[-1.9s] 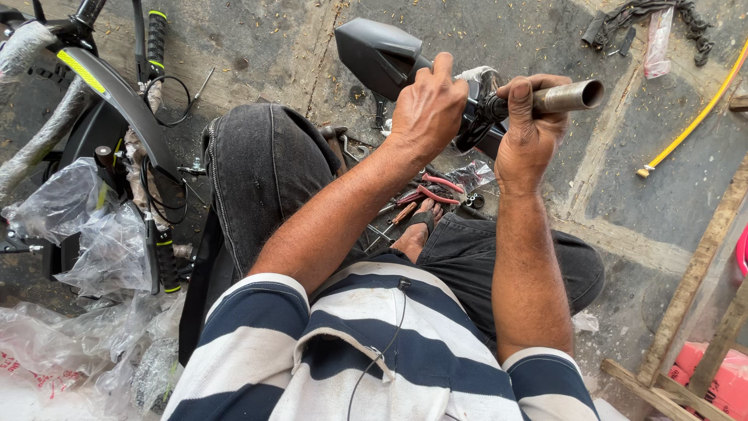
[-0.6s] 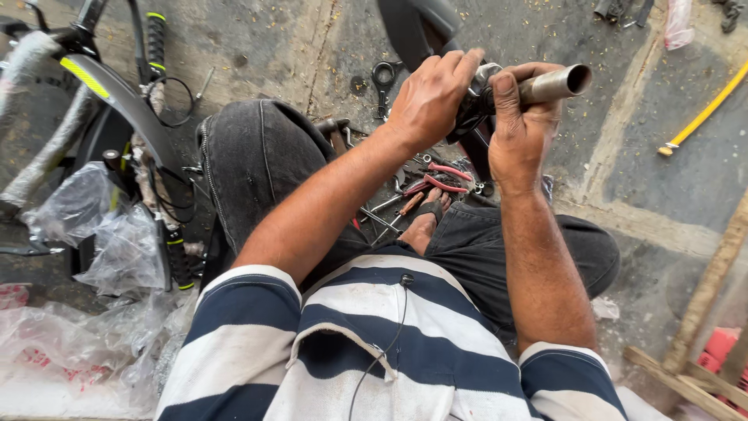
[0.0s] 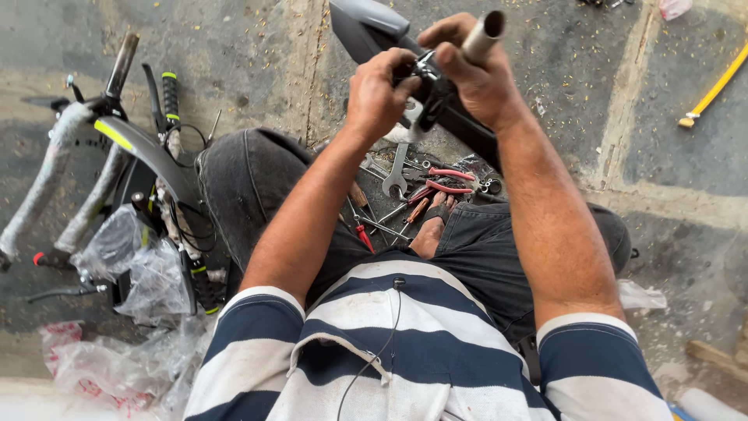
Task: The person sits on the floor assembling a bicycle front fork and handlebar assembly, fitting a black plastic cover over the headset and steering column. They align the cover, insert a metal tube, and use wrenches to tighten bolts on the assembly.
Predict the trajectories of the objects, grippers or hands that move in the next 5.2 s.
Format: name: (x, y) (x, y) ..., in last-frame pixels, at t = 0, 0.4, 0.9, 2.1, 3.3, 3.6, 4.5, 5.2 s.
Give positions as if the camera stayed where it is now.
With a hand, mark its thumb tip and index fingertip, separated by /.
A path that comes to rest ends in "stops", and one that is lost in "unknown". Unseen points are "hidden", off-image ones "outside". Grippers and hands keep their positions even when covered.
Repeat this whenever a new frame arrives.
bicycle fork with black mudguard: (435, 88) (422, 76) (414, 77) (400, 53) (426, 65) (435, 69) (443, 82) (445, 84)
left hand: (418, 80)/(412, 59) (403, 73)/(395, 53) (396, 66)/(388, 46) (380, 48)/(370, 38) (426, 91)/(392, 45) (438, 97)/(399, 43) (416, 113)/(399, 88) (449, 124)/(414, 48)
right hand: (448, 55)/(433, 40) (415, 47)/(405, 35) (404, 32)/(399, 26) outside/(376, 1) (433, 135)/(468, 64) (475, 140)/(493, 69) (491, 149)/(507, 76) (491, 152)/(506, 78)

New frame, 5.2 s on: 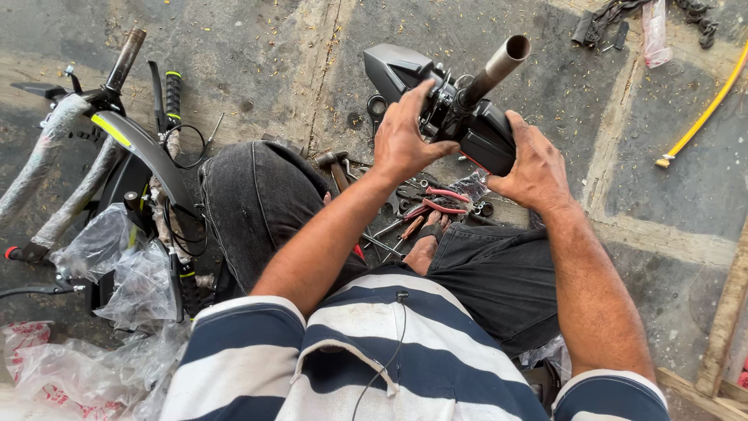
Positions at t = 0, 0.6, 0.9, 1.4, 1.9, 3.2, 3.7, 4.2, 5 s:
bicycle fork with black mudguard: (453, 111) (457, 110) (456, 107) (443, 108) (448, 112) (467, 134) (446, 119) (430, 100) (427, 96)
left hand: (455, 149)/(428, 75) (448, 145)/(438, 84) (450, 147)/(438, 82) (416, 155)/(412, 81) (421, 162)/(440, 116) (441, 163)/(456, 141) (420, 164)/(396, 130) (437, 134)/(413, 85) (426, 119)/(399, 82)
right hand: (491, 178)/(511, 111) (477, 170)/(503, 99) (446, 147)/(456, 74) (434, 124)/(447, 75) (438, 135)/(449, 83) (455, 163)/(461, 106) (432, 144)/(447, 101) (420, 96)/(426, 71) (574, 147)/(590, 130)

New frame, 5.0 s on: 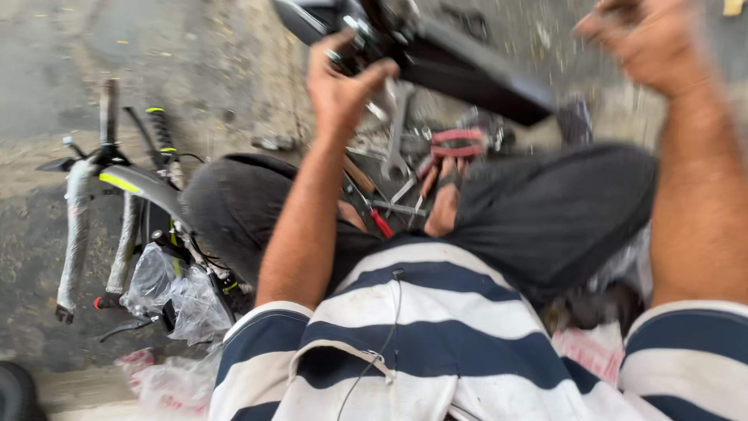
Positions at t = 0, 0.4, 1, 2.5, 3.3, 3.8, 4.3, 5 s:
bicycle fork with black mudguard: (386, 41) (371, 39) (353, 39) (371, 45) (407, 37) (392, 45) (393, 52) (401, 45)
left hand: (391, 68)/(352, 36) (370, 65)/(332, 32) (355, 82)/(321, 48) (380, 81)/(342, 46) (419, 79)/(383, 46) (406, 81)/(371, 47) (402, 80)/(366, 48) (415, 80)/(378, 45)
right hand: (580, 35)/(598, 5) (591, 128)/(606, 123) (483, 129)/(490, 124) (586, 136)/(589, 111) (440, 53)/(439, 40) (416, 58)/(418, 40) (424, 57)/(427, 43) (432, 60)/(433, 46)

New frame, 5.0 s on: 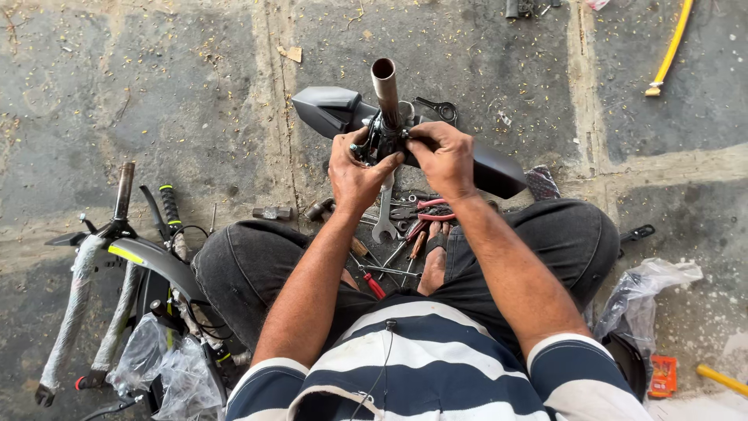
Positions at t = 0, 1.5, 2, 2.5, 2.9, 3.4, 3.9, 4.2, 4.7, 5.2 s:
bicycle fork with black mudguard: (386, 131) (373, 134) (383, 130) (385, 134) (388, 132) (422, 156) (402, 138) (388, 127) stops
long silver socket wrench: (392, 271) (392, 271) (392, 271) (392, 271) (392, 271) (392, 271) (374, 269) (373, 259) (408, 233) (481, 170)
left hand: (399, 157)/(367, 131) (384, 158)/(353, 133) (395, 158)/(364, 133) (401, 158)/(367, 129) (401, 154)/(367, 126) (393, 148)/(376, 160) unknown
right hand: (412, 142)/(412, 131) (395, 144)/(402, 131) (402, 143)/(409, 123) (406, 142)/(410, 124) (412, 135)/(416, 125) (388, 207)/(387, 199) (391, 274)/(391, 273) (382, 260)/(384, 259) (399, 248)/(404, 242) (455, 178)/(445, 179)

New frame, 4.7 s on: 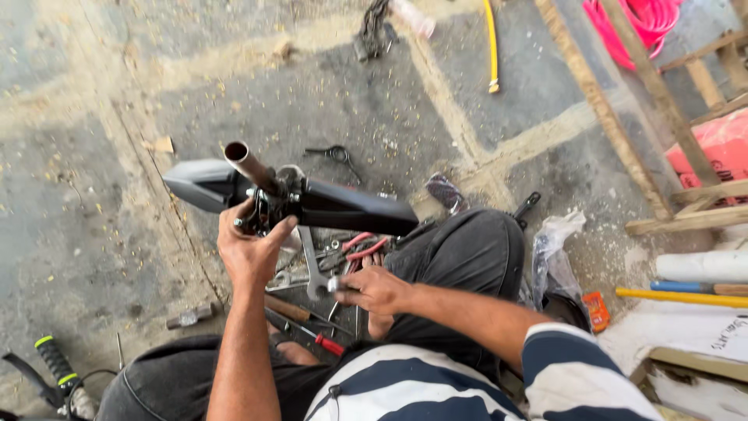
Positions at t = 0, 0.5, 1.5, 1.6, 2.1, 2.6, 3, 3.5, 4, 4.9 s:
bicycle fork with black mudguard: (280, 199) (283, 196) (281, 198) (278, 198) (283, 199) (286, 194) (293, 190) (293, 192) (290, 191) (284, 192)
long silver socket wrench: (339, 284) (378, 209) (328, 140) (330, 147) (503, 183) (502, 204) (354, 191) (326, 239) (336, 133) (334, 196)
left hand: (292, 220)/(257, 202) (297, 219)/(263, 204) (294, 221)/(260, 203) (294, 221)/(259, 203) (295, 221)/(262, 203) (301, 217)/(263, 198) (306, 217)/(267, 195) (311, 216)/(271, 193) (306, 215)/(265, 194) (302, 215)/(261, 196)
right hand: (337, 301)/(340, 293) (360, 220)/(352, 224) (319, 151)/(321, 144) (327, 155)/(334, 131) (483, 179)/(475, 185) (471, 210)/(467, 210) (338, 195)/(337, 189) (322, 220)/(322, 210) (323, 155)/(326, 159) (310, 189)/(315, 186)

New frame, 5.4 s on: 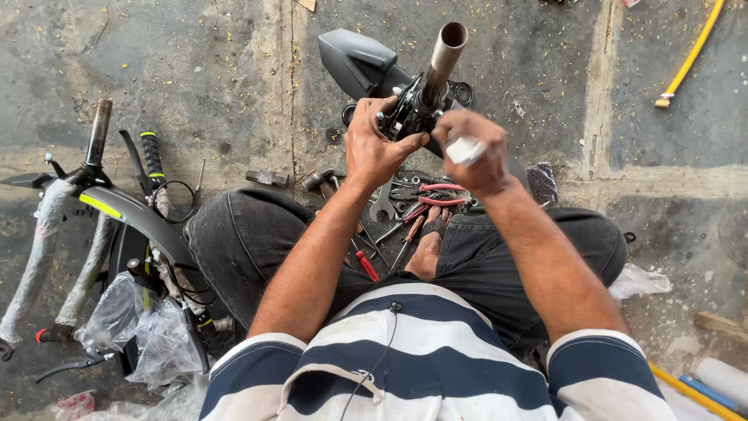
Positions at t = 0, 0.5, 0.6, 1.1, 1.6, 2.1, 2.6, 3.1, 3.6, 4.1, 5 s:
long silver socket wrench: (459, 143) (450, 134) (445, 148) (468, 123) (461, 128) (520, 59) (511, 50) (501, 55) (483, 123) (516, 79) (507, 75)
right hand: (454, 116)/(454, 119) (449, 122)/(451, 120) (443, 126)/(446, 127) (454, 111)/(455, 116) (451, 116)/(451, 118) (491, 67)/(480, 84) (488, 63)/(476, 83) (486, 62)/(471, 80) (447, 122)/(451, 126) (465, 91)/(461, 101) (459, 100)/(460, 101)

